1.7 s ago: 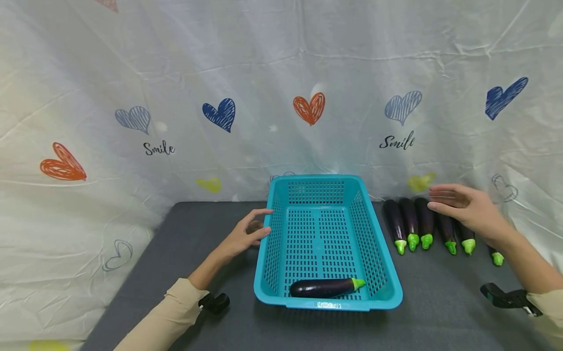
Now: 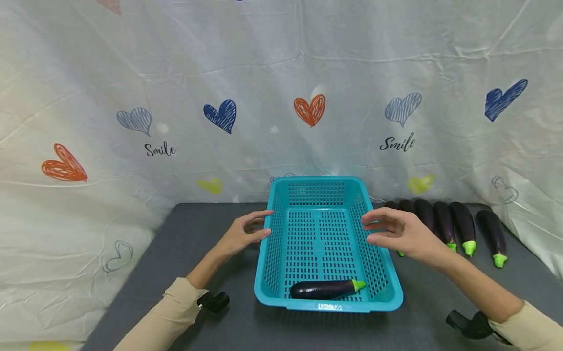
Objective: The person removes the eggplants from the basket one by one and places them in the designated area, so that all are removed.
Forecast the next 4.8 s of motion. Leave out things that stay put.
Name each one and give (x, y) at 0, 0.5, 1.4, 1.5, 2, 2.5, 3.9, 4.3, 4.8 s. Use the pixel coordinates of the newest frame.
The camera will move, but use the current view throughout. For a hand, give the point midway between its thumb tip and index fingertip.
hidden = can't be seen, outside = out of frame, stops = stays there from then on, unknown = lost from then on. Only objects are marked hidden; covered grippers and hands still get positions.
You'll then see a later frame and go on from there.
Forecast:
purple eggplant with green stem: (327, 290) (327, 290) (327, 290) (327, 290) (327, 290) (320, 288) (320, 264) (328, 246) (344, 230)
right hand: (367, 228) (353, 238) (316, 266) (313, 268) (306, 279) (305, 288) (308, 255) (321, 235) (344, 216)

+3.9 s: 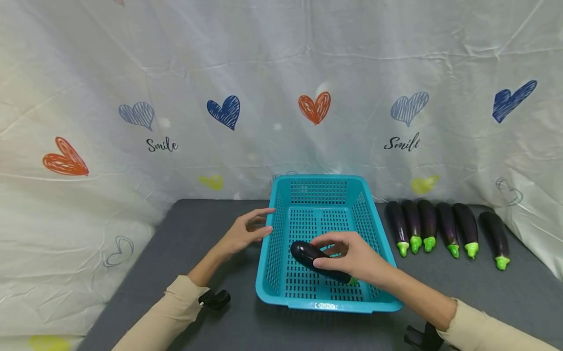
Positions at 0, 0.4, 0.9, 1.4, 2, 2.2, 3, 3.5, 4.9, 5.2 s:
purple eggplant with green stem: (323, 264) (331, 246) (348, 230) (373, 218) (404, 214) (407, 219) (417, 236) (418, 250) (429, 270) (430, 275)
right hand: (311, 254) (324, 235) (348, 216) (376, 202) (409, 195) (412, 200) (419, 209) (420, 217) (430, 245) (431, 251)

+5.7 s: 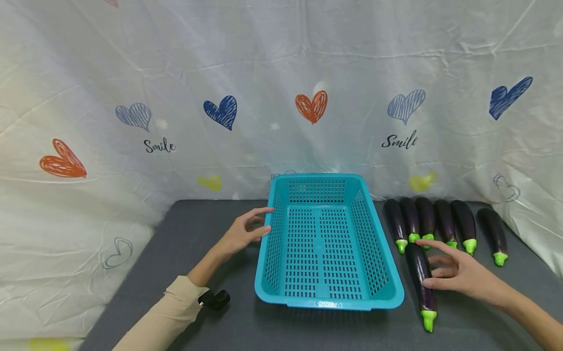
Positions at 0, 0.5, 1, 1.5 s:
right hand: (420, 259) (414, 263) stops

